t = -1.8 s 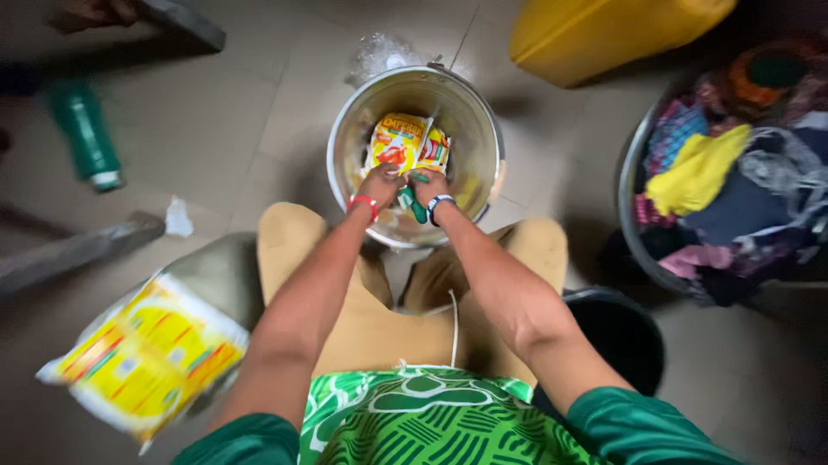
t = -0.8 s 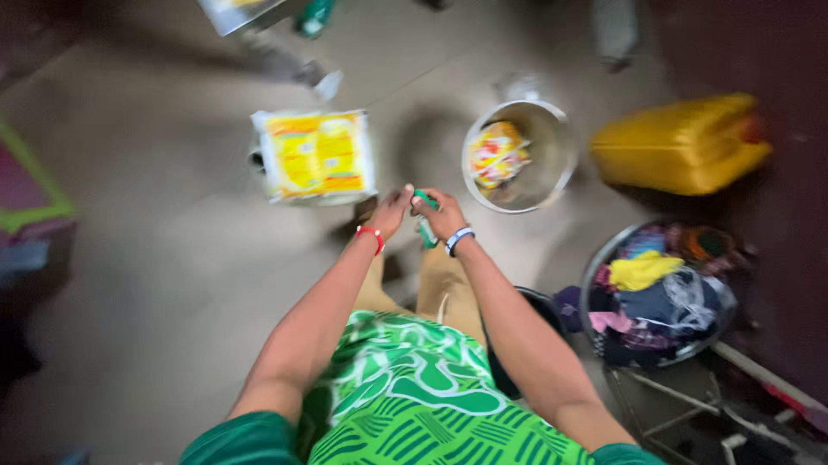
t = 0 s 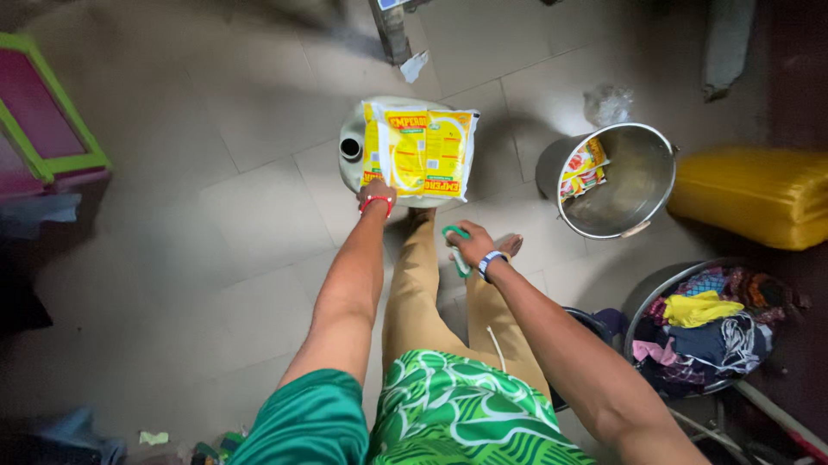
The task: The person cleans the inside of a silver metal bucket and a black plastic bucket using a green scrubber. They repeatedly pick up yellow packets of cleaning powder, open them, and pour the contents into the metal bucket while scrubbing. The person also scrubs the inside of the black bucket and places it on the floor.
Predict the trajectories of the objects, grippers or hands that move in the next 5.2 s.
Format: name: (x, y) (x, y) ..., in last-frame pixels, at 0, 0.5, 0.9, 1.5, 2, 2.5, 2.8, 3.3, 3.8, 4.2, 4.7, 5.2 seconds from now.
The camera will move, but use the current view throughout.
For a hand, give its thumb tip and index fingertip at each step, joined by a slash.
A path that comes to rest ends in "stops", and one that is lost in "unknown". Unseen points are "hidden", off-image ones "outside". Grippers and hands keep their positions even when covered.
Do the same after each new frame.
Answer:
green scrubbing cloth: (457, 249) (508, 247) (592, 282) outside outside outside outside outside (747, 388) (772, 407) outside outside
yellow Emperor packet: (417, 152) (478, 179) (593, 228) (713, 270) (684, 256) (660, 283) (735, 315) (672, 289) (616, 284) (605, 256) (565, 241) (654, 301)
left hand: (392, 184)/(378, 182) (490, 250)/(484, 238) (538, 189)/(553, 186) outside (767, 239)/(765, 244) (768, 281)/(738, 279) (808, 393)/(791, 304) (794, 347)/(689, 315) (733, 263)/(659, 288) (675, 221)/(641, 225) (576, 221)/(590, 203) (754, 292)/(659, 318)
right hand: (445, 232)/(447, 234) (526, 192)/(480, 204) (614, 287)/(608, 223) (821, 399)/outside outside outside outside outside (740, 378)/(778, 372) (782, 392)/(824, 389) outside outside

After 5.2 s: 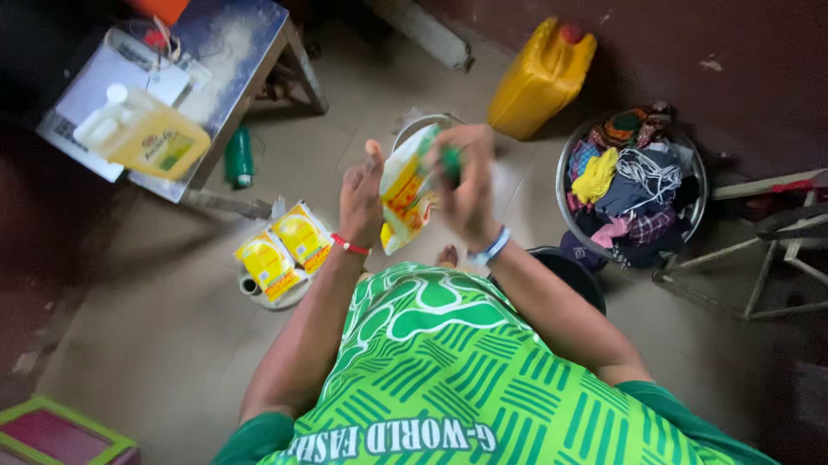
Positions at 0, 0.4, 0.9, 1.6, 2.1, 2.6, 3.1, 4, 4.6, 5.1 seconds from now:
green scrubbing cloth: (444, 160) (408, 208) (436, 240) (453, 185) (356, 196) (426, 168) (468, 212) (506, 158) (473, 107) (449, 163)
yellow Emperor packet: (406, 191) (392, 182) (388, 190) (399, 206) (404, 176) (371, 200) (407, 222) (467, 185) (467, 155) (408, 152)
left hand: (374, 158)/(381, 197) (376, 165)/(389, 188) (326, 171)/(361, 168) (317, 186)/(340, 193) (332, 178)/(353, 187) (325, 182)/(345, 196) (354, 179)/(366, 192) (432, 165)/(434, 168) (459, 141)/(448, 144) (379, 137)/(396, 150)
right hand: (432, 172)/(437, 160) (400, 211)/(404, 201) (435, 186)/(403, 186) (424, 204)/(417, 190) (369, 186)/(372, 172) (409, 170)/(421, 161) (454, 202)/(456, 201) (490, 134)/(481, 145) (461, 97)/(460, 109) (440, 151)/(437, 154)

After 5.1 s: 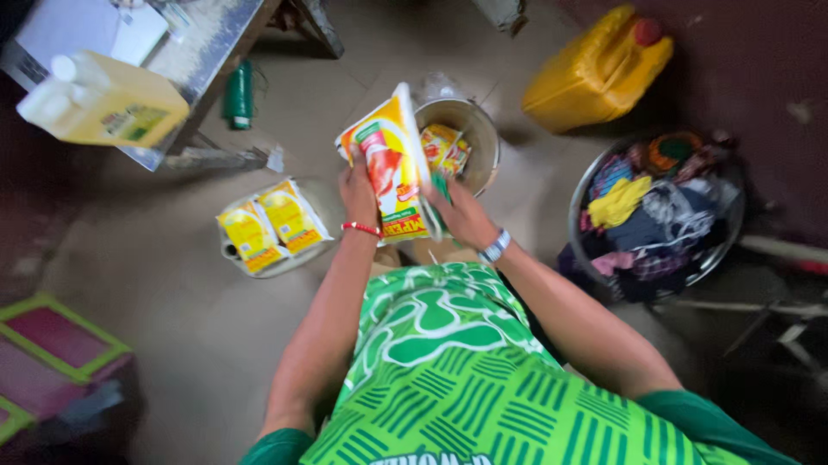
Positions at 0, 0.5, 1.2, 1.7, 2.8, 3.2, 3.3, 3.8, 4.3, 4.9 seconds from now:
green scrubbing cloth: (437, 200) (451, 191) (468, 160) (454, 191) (466, 327) (512, 339) (529, 348) outside outside outside
yellow Emperor packet: (391, 168) (432, 178) (456, 143) stops
black plastic bucket: (544, 290) (544, 290) (544, 290) (544, 290) (535, 310) (536, 305) (533, 312) (611, 378) (617, 395) (617, 371)
left hand: (355, 146)/(378, 160) (417, 168)/(430, 185) (444, 154)/(439, 143) (434, 181)/(434, 185) (447, 296)/(448, 289) (434, 294)/(433, 281) (450, 323)/(460, 298) (488, 304)/(506, 311) (479, 318)/(497, 324) (455, 384)/(445, 382)
right hand: (426, 187)/(424, 181) (439, 183)/(440, 185) (466, 144)/(463, 150) (451, 178)/(449, 180) (483, 317)/(479, 317) (526, 335)/(524, 339) (544, 341)/(542, 349) outside outside outside

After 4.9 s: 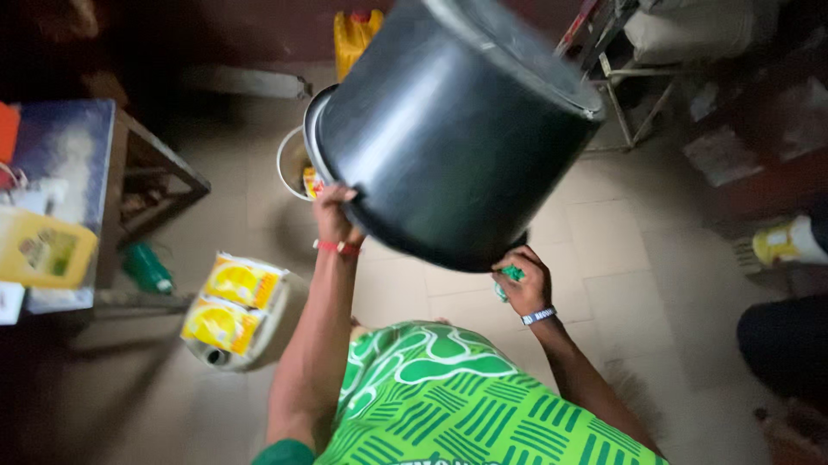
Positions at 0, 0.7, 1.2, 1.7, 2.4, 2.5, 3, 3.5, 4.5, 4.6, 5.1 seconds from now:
green scrubbing cloth: (508, 278) (472, 189) (542, 159) (577, 148) (415, 180) (395, 184) (300, 203) (258, 255) hidden hidden (169, 334)
black plastic bucket: (450, 136) (489, 213) (443, 213) (441, 182) (464, 124) (424, 146) (323, 217) (275, 267) (233, 295) (231, 320) (233, 378)
left hand: (349, 191)/(341, 195) (480, 260)/(460, 233) (375, 255)/(339, 251) (345, 234)/(341, 227) (380, 207)/(378, 191) (364, 208)/(357, 198) (308, 283)/(290, 278) (309, 325)/(296, 334) (318, 313)/(321, 323) (316, 318)/(322, 331) (309, 371)/(326, 374)
right hand: (493, 276)/(498, 268) (475, 205)/(469, 179) (526, 178)/(519, 149) (554, 161)/(566, 140) (452, 194)/(445, 181) (444, 175)/(436, 164) (335, 198)/(306, 203) (280, 247)/(254, 247) (358, 334)/(343, 340) (377, 329)/(374, 339) (194, 302)/(172, 314)

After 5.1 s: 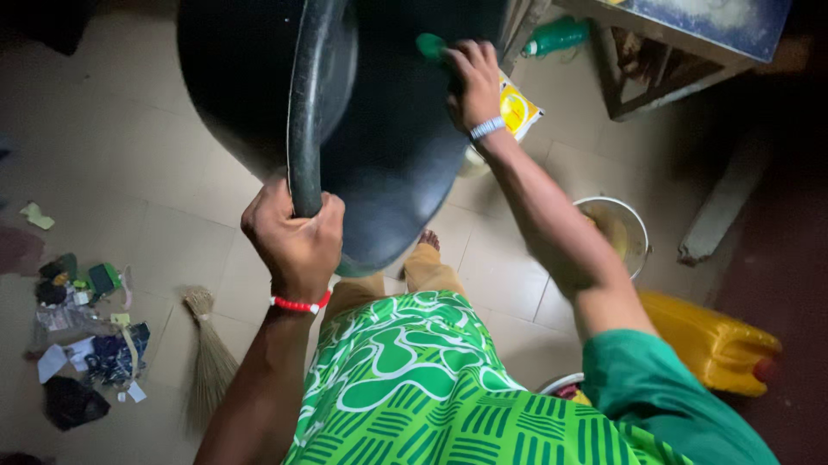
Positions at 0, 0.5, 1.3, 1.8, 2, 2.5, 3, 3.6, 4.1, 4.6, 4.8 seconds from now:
green scrubbing cloth: (433, 49) (409, 107) (378, 181) (502, 1) (513, 3) (543, 9) (490, 61) (525, 18) (426, 116) (429, 171) (431, 199)
black plastic bucket: (336, 116) (409, 89) (426, 97) (422, 103) (459, 101) (452, 131) (456, 104) (492, 118) (490, 107) (485, 76) (458, 66)
left hand: (323, 194)/(311, 212) (371, 204)/(340, 218) (357, 195)/(337, 205) (353, 206)/(337, 206) (369, 212)/(360, 209) (365, 221)/(347, 226) (364, 207)/(355, 206) (375, 224)/(363, 216) (369, 218)/(347, 224) (389, 216)/(359, 236) (373, 201)/(343, 220)
right hand: (460, 79)/(453, 56) (365, 208)/(347, 189) (398, 198)/(386, 172) (510, 58)/(493, 25) (369, 151)/(370, 142) outside (517, 55)/(506, 50) (471, 53)/(494, 39) (451, 119)/(448, 116) (397, 178)/(397, 163) (457, 213)/(450, 190)

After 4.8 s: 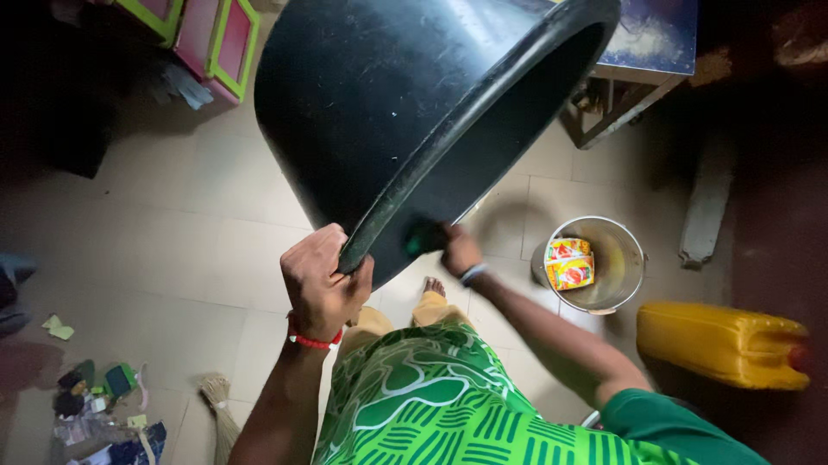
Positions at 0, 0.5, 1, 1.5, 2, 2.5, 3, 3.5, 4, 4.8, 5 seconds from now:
green scrubbing cloth: (422, 236) (436, 205) (450, 173) (478, 178) (510, 184) (393, 162) (454, 139) (528, 111) (446, 147) hidden hidden
black plastic bucket: (424, 123) (451, 109) (411, 106) (449, 103) (386, 119) (423, 127) (416, 145) (368, 171) (421, 171) (376, 167) (359, 182)
left hand: (363, 244)/(337, 264) (378, 247)/(353, 261) (366, 229)/(338, 248) (379, 238)/(349, 260) (345, 229)/(322, 248) (346, 229)/(322, 251) (358, 237)/(336, 249) (328, 229)/(309, 241) (341, 243)/(318, 252) (356, 285)/(343, 291) (312, 303)/(309, 302)
right hand: (448, 247)/(439, 226) (414, 166)/(405, 151) (477, 191)/(468, 188) (380, 157)/(373, 136) (513, 206)/(511, 189) (398, 171)/(392, 152) (331, 181)/(327, 173) (516, 133)/(523, 120) (415, 145)/(408, 139) (500, 139)/(513, 149) (492, 191)/(483, 182)

